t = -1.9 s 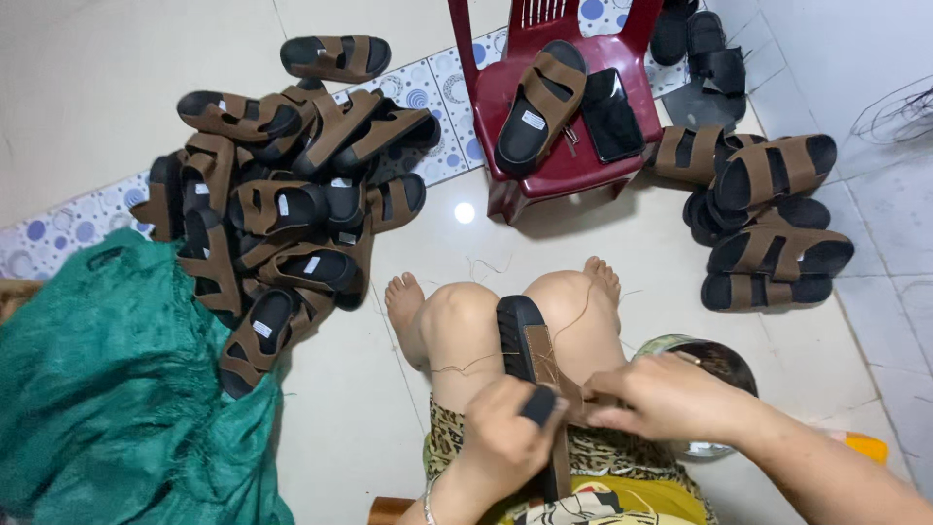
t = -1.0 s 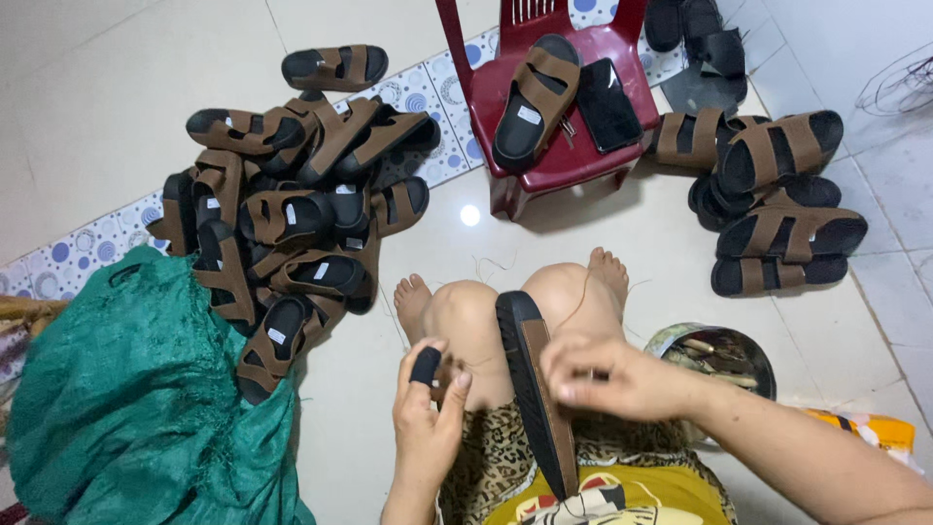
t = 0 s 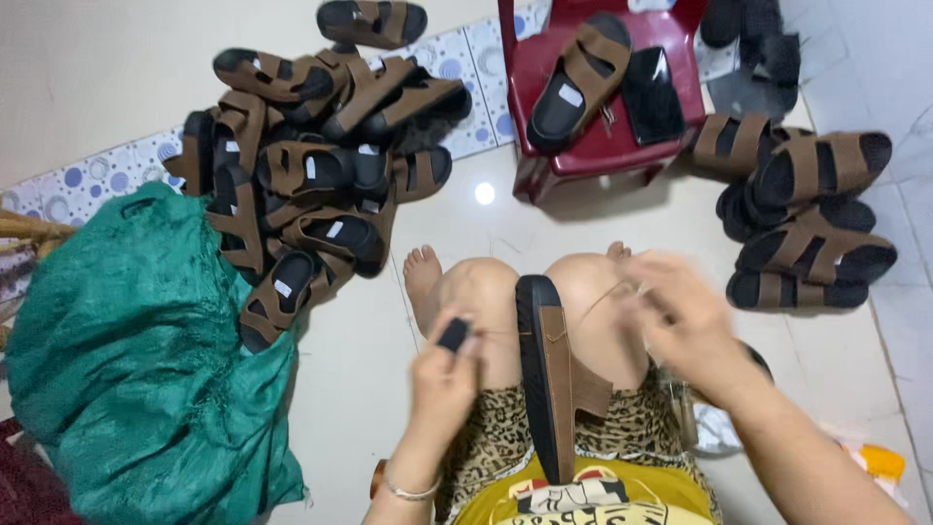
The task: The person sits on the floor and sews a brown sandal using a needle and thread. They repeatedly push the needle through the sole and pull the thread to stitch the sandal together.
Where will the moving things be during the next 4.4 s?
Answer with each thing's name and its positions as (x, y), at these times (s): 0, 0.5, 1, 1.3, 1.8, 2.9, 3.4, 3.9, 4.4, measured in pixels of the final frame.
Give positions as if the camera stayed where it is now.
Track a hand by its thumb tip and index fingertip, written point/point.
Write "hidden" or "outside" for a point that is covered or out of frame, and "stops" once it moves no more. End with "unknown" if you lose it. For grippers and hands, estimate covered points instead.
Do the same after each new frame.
sewing awl with wooden handle: (652, 302) (605, 366) (619, 308) (732, 251) (587, 339) (557, 325) (574, 329) (669, 316) (600, 303)
brown thread: (561, 332) (556, 354) (562, 345) (567, 334) (598, 291) hidden (542, 312) (536, 328) (519, 321)
left hand: (474, 339)/(478, 318) (527, 353)/(485, 361) (534, 417)/(490, 445) (383, 359)/(394, 355) (538, 371)/(520, 286) (538, 358)/(524, 284) (503, 346)/(516, 351) (503, 333)/(499, 340) (546, 357)/(536, 387)
right hand: (629, 299)/(624, 272) (579, 365)/(571, 375) (591, 290)/(609, 337) (711, 258)/(718, 208) (600, 362)/(558, 336) (555, 337)/(555, 330) (567, 341)/(561, 306) (679, 328)/(648, 307) (571, 309)/(580, 331)

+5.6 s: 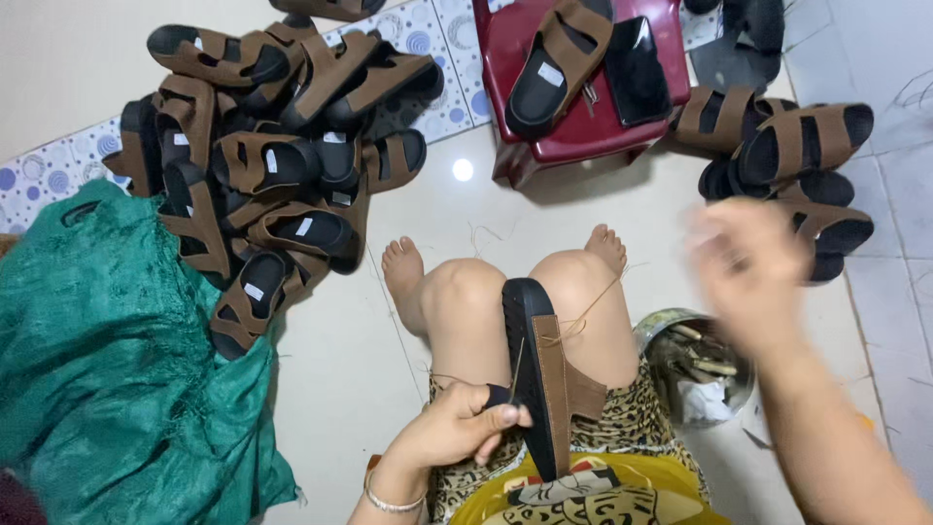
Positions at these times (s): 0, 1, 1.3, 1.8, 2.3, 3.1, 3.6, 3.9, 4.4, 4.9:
sewing awl with wooden handle: (729, 260) (675, 255) (582, 330) (577, 329) (551, 322) (551, 323) (622, 312) (593, 366) (709, 209) (592, 350)
brown thread: (560, 332) (540, 317) (502, 325) (543, 275) (543, 275) (519, 324) (527, 324) (510, 329) (529, 326) (513, 294)
left hand: (516, 409)/(531, 426) (387, 241)/(398, 258) (474, 306)/(465, 271) (534, 357)/(513, 281) (530, 352)/(516, 279) (525, 341)/(527, 317) (474, 327)/(471, 299) (430, 318)/(424, 293) (510, 361)/(465, 393) (493, 233)/(482, 260)
right hand: (700, 236)/(702, 219) (639, 260)/(642, 213) (604, 353)/(557, 319) (593, 353)/(551, 323) (559, 338)/(558, 321) (561, 340)/(537, 307) (600, 328)/(577, 318) (590, 375)/(584, 375) (687, 172)/(698, 181) (580, 347)/(585, 350)

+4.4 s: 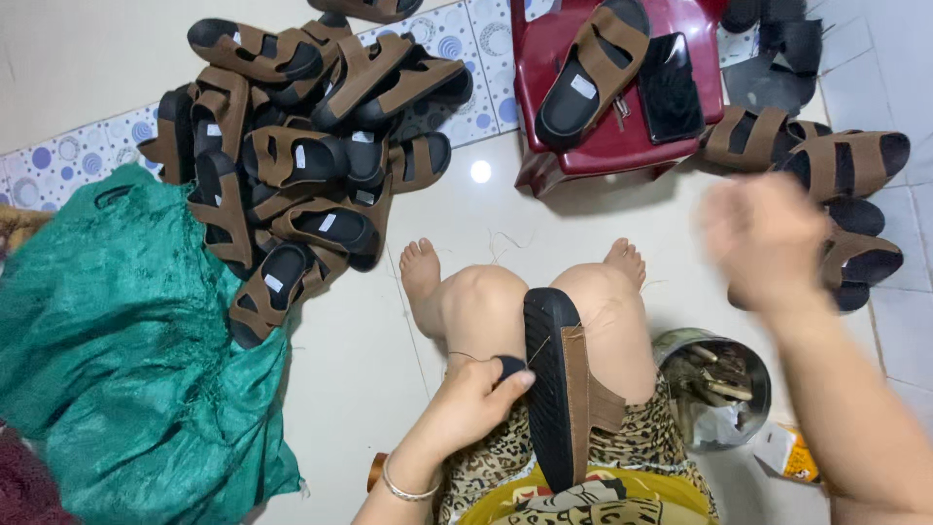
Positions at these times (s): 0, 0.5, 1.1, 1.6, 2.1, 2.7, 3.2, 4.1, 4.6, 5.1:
sewing awl with wooden handle: (741, 233) (613, 368) (671, 265) (599, 336) (595, 332) (575, 320) (580, 322) (657, 311) (623, 374) (600, 314)
brown thread: (551, 338) (539, 307) (556, 321) (606, 290) (602, 275) (602, 275) (531, 329) (562, 325) (562, 330) (569, 326)
left hand: (529, 373)/(482, 401) (523, 245)/(510, 271) (426, 216)/(438, 226) (559, 354)/(540, 292) (558, 363)/(541, 293) (560, 360)/(546, 295) (529, 373)/(533, 358) (498, 325)/(488, 289) (485, 321)/(481, 295) (508, 330)/(507, 307)
right hand: (720, 195)/(731, 204) (602, 363)/(606, 367) (639, 257)/(643, 260) (619, 353)/(575, 327) (618, 341)/(573, 329) (610, 330)/(580, 307) (574, 333)/(580, 311) (624, 333)/(601, 315) (597, 391)/(589, 394) (618, 296)/(593, 285)

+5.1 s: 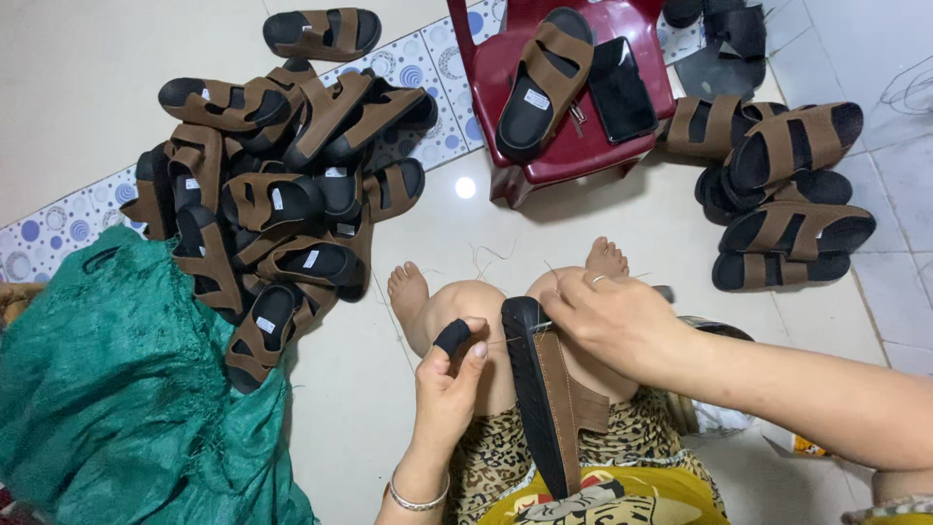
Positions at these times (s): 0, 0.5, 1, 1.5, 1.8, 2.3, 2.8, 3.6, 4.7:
sewing awl with wooden handle: (569, 318) (646, 257) (602, 350) (563, 315) (565, 301) (576, 344) (567, 346) (540, 337) (568, 337)
brown thread: (525, 335) (546, 321) (489, 277) (467, 249) (473, 283) (535, 309) (549, 260) (549, 260) (499, 349)
left hand: (481, 346)/(479, 322) (511, 386)/(528, 396) (446, 253)/(456, 232) (415, 213)/(432, 213) (394, 237)/(409, 238) (503, 340)/(479, 288) (532, 377)/(512, 301) (532, 368)/(498, 314) (476, 366)/(458, 330)
right hand: (583, 298)/(558, 291) (616, 257)/(609, 228) (565, 352)/(568, 372) (534, 308)/(524, 345) (535, 290)/(533, 321) (585, 354)/(549, 336) (584, 348)/(544, 341) (544, 343)/(535, 322) (580, 349)/(544, 325)

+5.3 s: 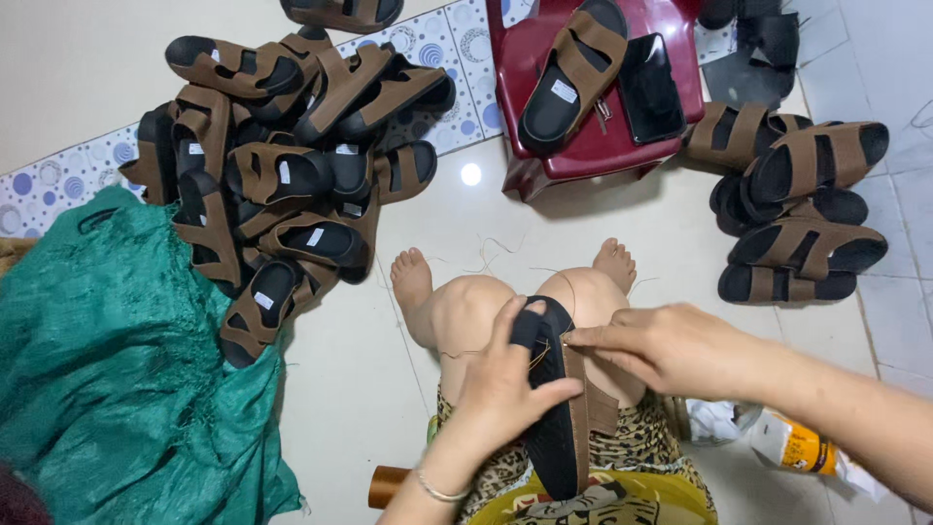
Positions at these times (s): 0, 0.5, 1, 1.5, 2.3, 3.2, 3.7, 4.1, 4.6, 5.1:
sewing awl with wooden handle: (595, 346) (580, 346) (706, 342) (592, 349) (557, 341) (582, 345) (637, 354) (603, 356) (617, 314) (625, 327)
brown thread: (541, 353) (540, 347) (553, 341) (529, 342) (569, 288) (536, 348) (552, 337) (573, 338) (568, 331) (567, 332)
left hand: (580, 390)/(538, 305) (584, 400)/(537, 300) (500, 348)/(491, 360) (469, 341)/(446, 302) (554, 375)/(528, 298) (531, 360)/(533, 326) (488, 334)/(478, 304) (566, 345)/(540, 365) (514, 336)/(495, 367) (527, 356)/(553, 341)
right hand: (607, 358)/(567, 341) (592, 360)/(575, 345) (703, 351)/(665, 322) (604, 368)/(562, 342) (560, 353)/(558, 338) (610, 363)/(563, 332) (602, 374)/(585, 363) (589, 366)/(577, 346) (597, 317)/(605, 303) (589, 339)/(571, 297)

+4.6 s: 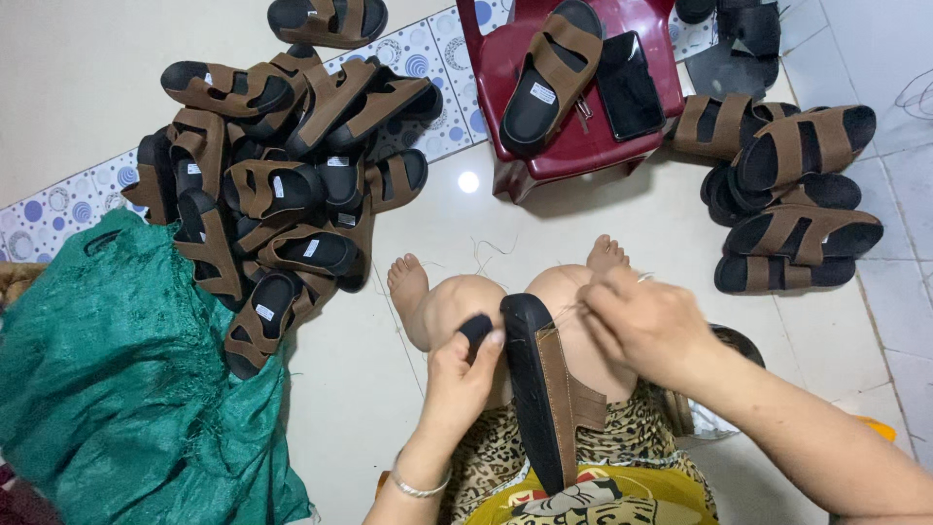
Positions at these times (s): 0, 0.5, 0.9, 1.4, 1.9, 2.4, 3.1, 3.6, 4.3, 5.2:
brown sandal with black sole: (544, 392) (544, 392) (544, 392) (538, 389) (539, 389) (539, 389) (539, 389) (549, 397) (527, 414) (519, 413)
sewing awl with wooden handle: (598, 308) (604, 320) (606, 340) (580, 343) (673, 252) (599, 137) (639, 233) (676, 337) (566, 354) (594, 325)
brown thread: (551, 327) (547, 327) (501, 314) (496, 315) (561, 336) (542, 366) (543, 335) (549, 311) (475, 323) (445, 352)
red thread snips: (582, 111) (582, 111) (582, 111) (582, 111) (582, 111) (583, 106) (615, 176) (685, 285) (526, 359) (553, 324)
left hand: (498, 334)/(481, 365) (507, 352)/(534, 337) (430, 241)/(432, 212) (418, 205)/(436, 204) (359, 279)/(369, 281) (380, 364)/(388, 365) (403, 328)/(404, 320) (540, 328)/(517, 348) (482, 325)/(490, 342) (478, 398)/(481, 402)
right hand: (578, 311)/(586, 298) (570, 334)/(551, 294) (568, 342)/(562, 349) (544, 332)/(548, 347) (644, 242)/(636, 252) (589, 141)/(578, 117) (623, 189)/(609, 185) (665, 301)/(646, 250) (529, 359)/(537, 331) (561, 330)/(555, 311)

